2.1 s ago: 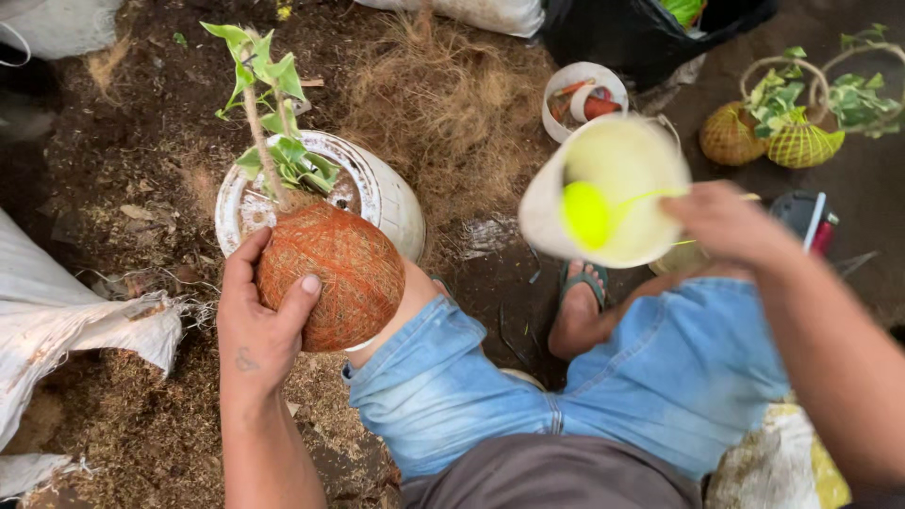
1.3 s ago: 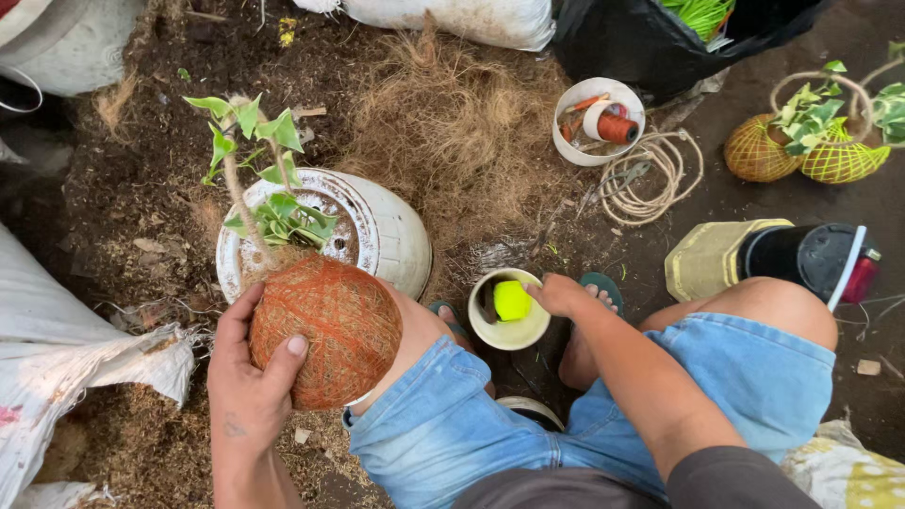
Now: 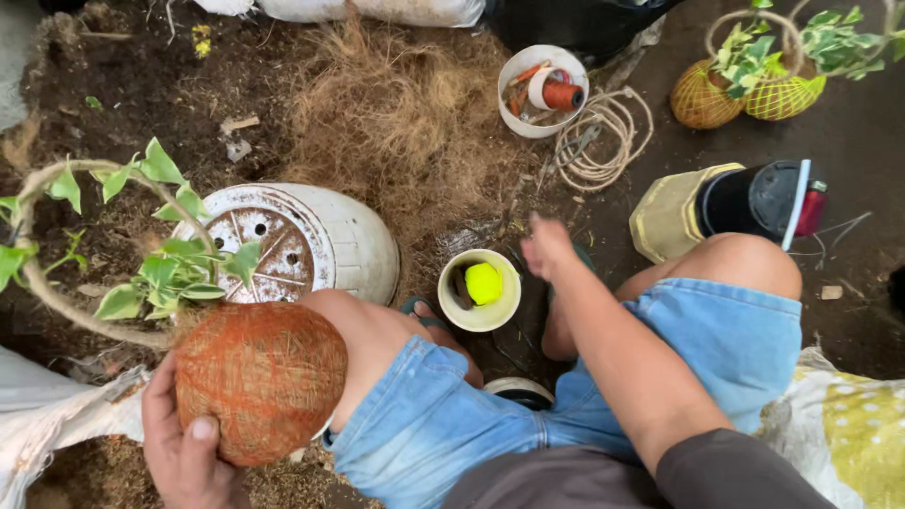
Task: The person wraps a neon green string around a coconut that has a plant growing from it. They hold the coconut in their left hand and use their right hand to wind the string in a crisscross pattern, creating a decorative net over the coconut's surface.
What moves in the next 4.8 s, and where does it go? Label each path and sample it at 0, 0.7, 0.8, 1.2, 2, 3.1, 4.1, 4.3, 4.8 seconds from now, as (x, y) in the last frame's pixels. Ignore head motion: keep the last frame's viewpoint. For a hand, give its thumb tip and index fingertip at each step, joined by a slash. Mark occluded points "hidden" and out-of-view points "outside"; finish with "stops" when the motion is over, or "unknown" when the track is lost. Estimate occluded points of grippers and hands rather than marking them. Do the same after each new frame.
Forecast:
coconut fiber ball with ivy plant and rope loop: (260, 379) (264, 374) (267, 370) (291, 363) (351, 369) (383, 374) (387, 396) (385, 403) (385, 410)
neon green string: (484, 283) (512, 245) (512, 232) (492, 263) outside (428, 366) (355, 445) (343, 443) (341, 416)
left hand: (203, 417)/(179, 352) (214, 413)/(185, 352) (215, 412)/(184, 345) (254, 389)/(205, 335) (328, 385)/(258, 335) (332, 416)/(314, 306) (337, 408)/(317, 322) (331, 425)/(314, 328) (357, 426)/(316, 333)
right hand: (529, 202)/(523, 221) (524, 219)/(519, 211) (520, 213)/(516, 204) (505, 230)/(494, 216) (433, 475)/(409, 481) (460, 302)/(448, 295) (390, 406)/(368, 405) (373, 387)/(358, 387) (358, 390)/(359, 376)

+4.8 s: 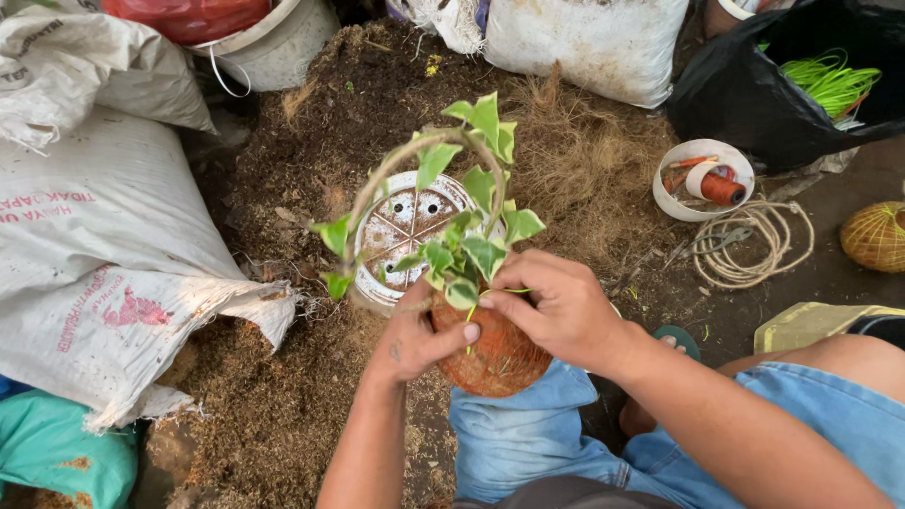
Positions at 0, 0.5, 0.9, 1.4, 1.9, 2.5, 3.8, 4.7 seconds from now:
coconut fiber ball with ivy plant and rope loop: (493, 339) (500, 342) (466, 310) (390, 231) (464, 269) (491, 320) (497, 340) (504, 347)
neon green string: (471, 317) (467, 339) (453, 245) (522, 298) (497, 350) (503, 323) (479, 296) (497, 320)
left hand: (476, 332)/(464, 268) (466, 342)/(460, 271) (403, 273)/(446, 237) (305, 208)/(342, 180) (428, 236)/(428, 218) (462, 292)/(475, 242) (474, 314)/(469, 312) (494, 321)/(490, 318)
right hand: (493, 300)/(498, 290) (498, 270)/(488, 257) (502, 247)/(498, 252) (569, 337)/(563, 326) (527, 385)/(522, 375) (522, 312)/(513, 302) (490, 288)/(492, 283) (511, 324)/(493, 306)

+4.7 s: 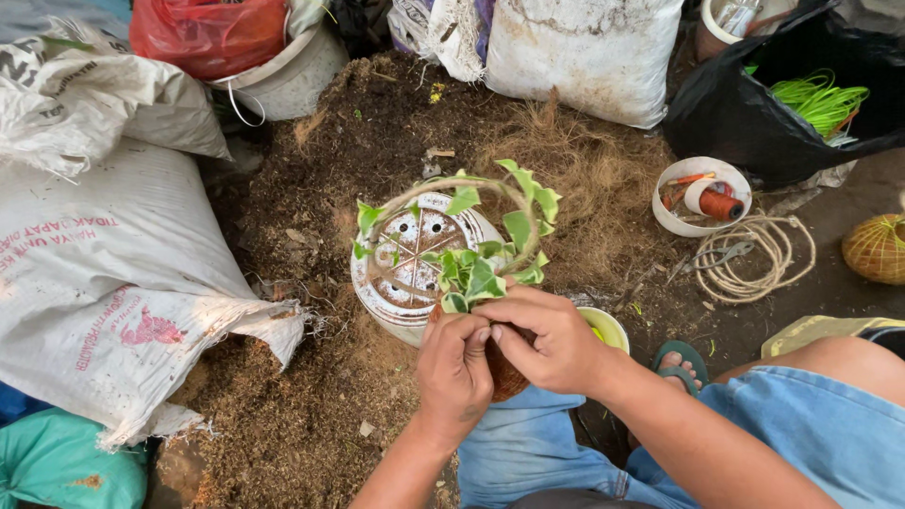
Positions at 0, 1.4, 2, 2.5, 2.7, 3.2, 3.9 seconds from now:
coconut fiber ball with ivy plant and rope loop: (495, 351) (506, 362) (503, 352) (492, 346) (498, 342) (502, 328) (568, 269)
neon green string: (488, 325) (504, 340) (502, 334) (492, 333) (493, 318) (498, 300) (606, 300)
left hand: (485, 326)/(480, 322) (494, 347)/(489, 324) (494, 347)/(489, 340) (476, 341)/(470, 333) (471, 327)/(466, 319) (476, 304)/(473, 297) (510, 335)/(490, 275)
right hand: (501, 329)/(484, 312) (513, 332)/(517, 327) (521, 321)/(514, 307) (516, 304)/(518, 290) (520, 289)/(519, 280) (516, 262)/(513, 264) (613, 214)/(568, 223)

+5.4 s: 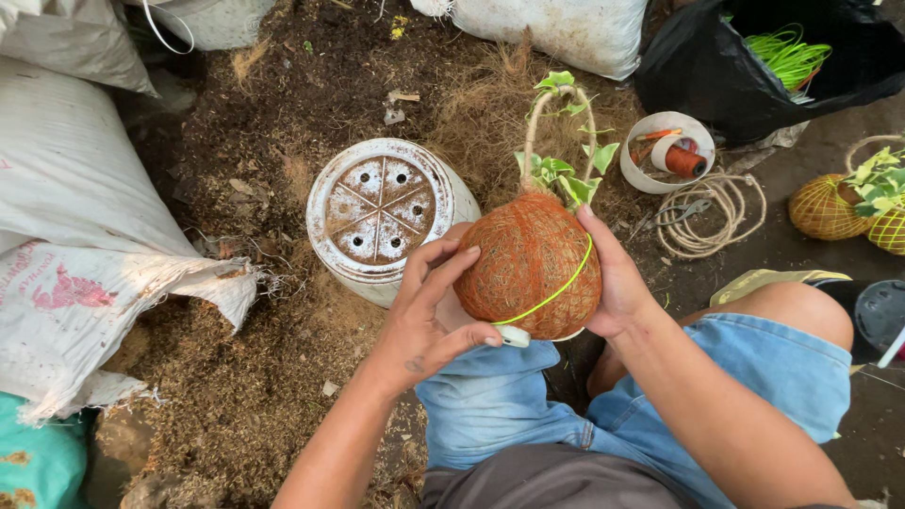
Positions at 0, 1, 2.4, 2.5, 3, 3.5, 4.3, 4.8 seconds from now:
coconut fiber ball with ivy plant and rope loop: (529, 269) (503, 275) (447, 313) (451, 314) (454, 310) (451, 310) (448, 311) (432, 311)
neon green string: (560, 290) (519, 294) (422, 303) (420, 303) (463, 273) (458, 273) (429, 300) (423, 283)
left hand: (497, 350)/(473, 254) (463, 320)/(445, 252) (416, 309)/(396, 291) (419, 309)/(401, 296) (415, 305)/(408, 304) (420, 307)/(410, 305) (403, 305)/(399, 305) (363, 302)/(362, 301)
right hand: (584, 211)/(531, 217) (557, 228)/(532, 221) (471, 283)/(465, 258) (470, 277)/(463, 247) (485, 277)/(486, 259) (487, 270)/(476, 241) (475, 253)/(459, 234) (470, 258)/(471, 255)

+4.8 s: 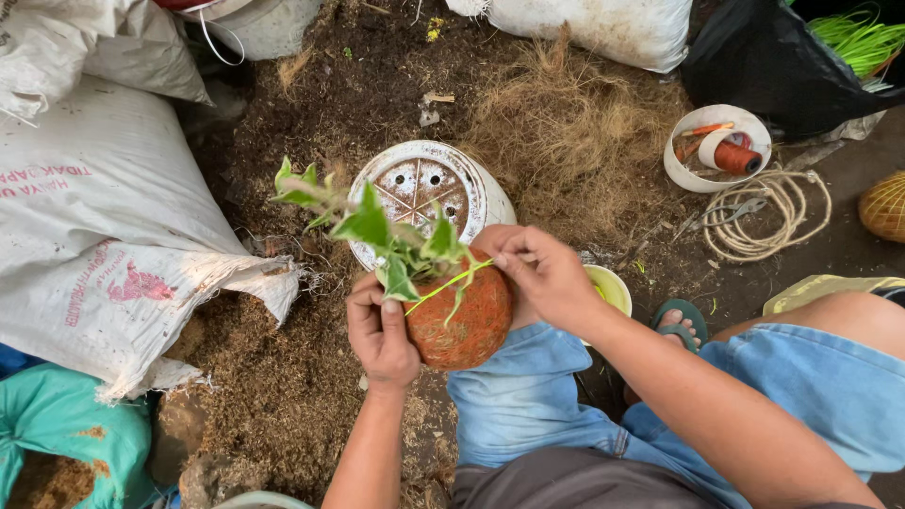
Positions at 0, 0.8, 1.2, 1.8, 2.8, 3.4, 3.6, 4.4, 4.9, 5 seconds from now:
coconut fiber ball with ivy plant and rope loop: (458, 311) (456, 263) (464, 267) (479, 280) (489, 288) (489, 283) (493, 283) (499, 284) (505, 295) (504, 296)
neon green string: (450, 283) (495, 216) (484, 230) (498, 255) (475, 252) (478, 247) (480, 244) (491, 248) (518, 256) (517, 257)
left hand: (391, 300)/(391, 299) (409, 226)/(429, 217) (399, 228)/(403, 218) (422, 254)/(417, 232) (436, 255)/(432, 254) (422, 255)/(422, 255) (425, 251)/(425, 253) (444, 282)/(438, 283) (445, 267)/(439, 283) (439, 265)/(433, 279)
right hand: (498, 259)/(498, 256) (500, 218)/(506, 228) (521, 245)/(521, 235) (536, 244)/(524, 225) (520, 231)/(518, 232) (523, 229)/(542, 236) (529, 226)/(547, 235) (529, 222)/(544, 226) (529, 232)/(524, 213) (524, 239)/(510, 230)

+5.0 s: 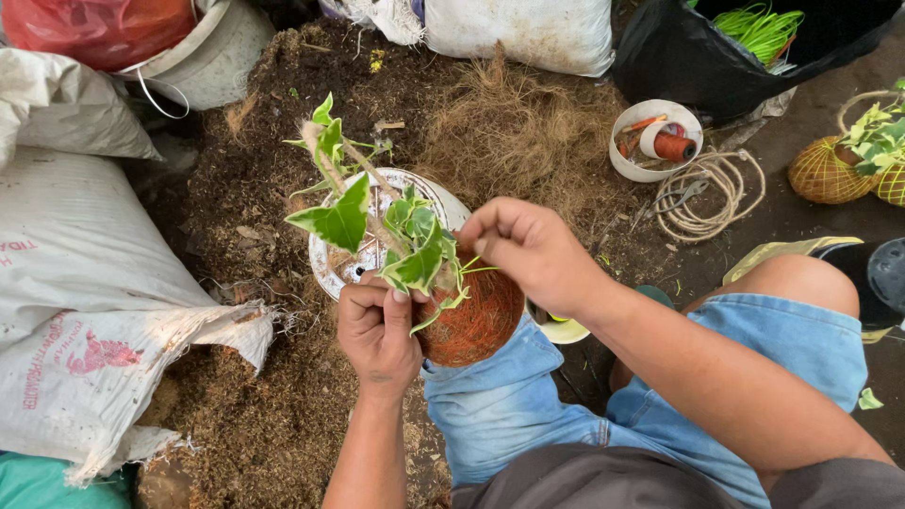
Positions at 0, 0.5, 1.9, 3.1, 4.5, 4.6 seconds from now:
coconut fiber ball with ivy plant and rope loop: (467, 307) (460, 303) (451, 318) (454, 305) (463, 297) (464, 297)
neon green string: (474, 267) (457, 269) (425, 297) (440, 265) (446, 266) (448, 268)
left hand: (399, 286)/(394, 300) (374, 283)/(370, 290) (430, 316)/(387, 293) (422, 295)/(420, 285) (425, 286)/(424, 278) (428, 287)/(425, 280)
right hand: (478, 248)/(463, 241) (467, 261)/(477, 248) (461, 267)/(468, 258) (456, 250)/(460, 240) (470, 254)/(471, 247) (470, 254)/(471, 248)

